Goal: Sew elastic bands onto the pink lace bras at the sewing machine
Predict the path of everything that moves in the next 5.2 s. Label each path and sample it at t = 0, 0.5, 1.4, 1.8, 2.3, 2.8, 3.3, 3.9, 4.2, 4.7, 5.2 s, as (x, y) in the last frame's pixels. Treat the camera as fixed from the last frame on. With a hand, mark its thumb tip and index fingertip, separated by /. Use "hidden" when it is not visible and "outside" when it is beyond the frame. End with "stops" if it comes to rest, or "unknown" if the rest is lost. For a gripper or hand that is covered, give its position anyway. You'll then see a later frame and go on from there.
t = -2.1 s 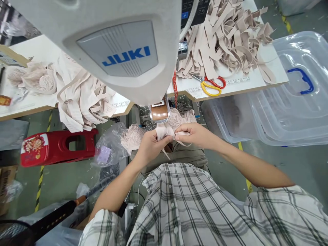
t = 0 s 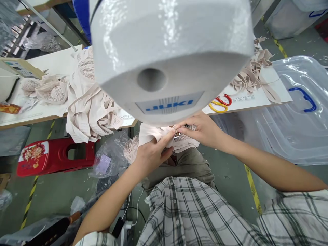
pink lace bra: (161, 137) (163, 137) (156, 138) (157, 138) (159, 138) (160, 138) (172, 148) (166, 152) (166, 152) (173, 149) (160, 152)
red and yellow scissors: (219, 103) (219, 103) (219, 103) (219, 103) (219, 103) (219, 103) (219, 103) (219, 103) (219, 103) (219, 103) (220, 129)
left hand: (168, 146)/(172, 132) (165, 149)/(170, 135) (171, 144)/(168, 128) (170, 144)/(168, 129) (169, 144)/(168, 129) (171, 144)/(164, 128) (201, 176)/(190, 150) (180, 150)/(179, 161) (176, 151)/(177, 162) (177, 146)/(173, 157) (171, 147)/(170, 155)
right hand: (175, 129)/(173, 132) (183, 129)/(176, 134) unknown

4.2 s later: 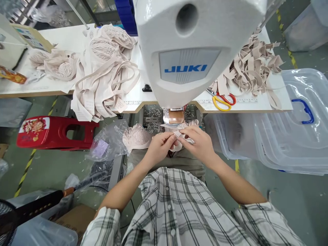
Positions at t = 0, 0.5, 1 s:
pink lace bra: (167, 136) (174, 134) (161, 135)
red and yellow scissors: (221, 100) (221, 100) (221, 122)
left hand: (176, 135)/(176, 146) (178, 132)/(172, 142) (172, 131)/(169, 139)
right hand: (180, 137)/(178, 134) (208, 115)/(201, 112) (219, 126)/(220, 122)

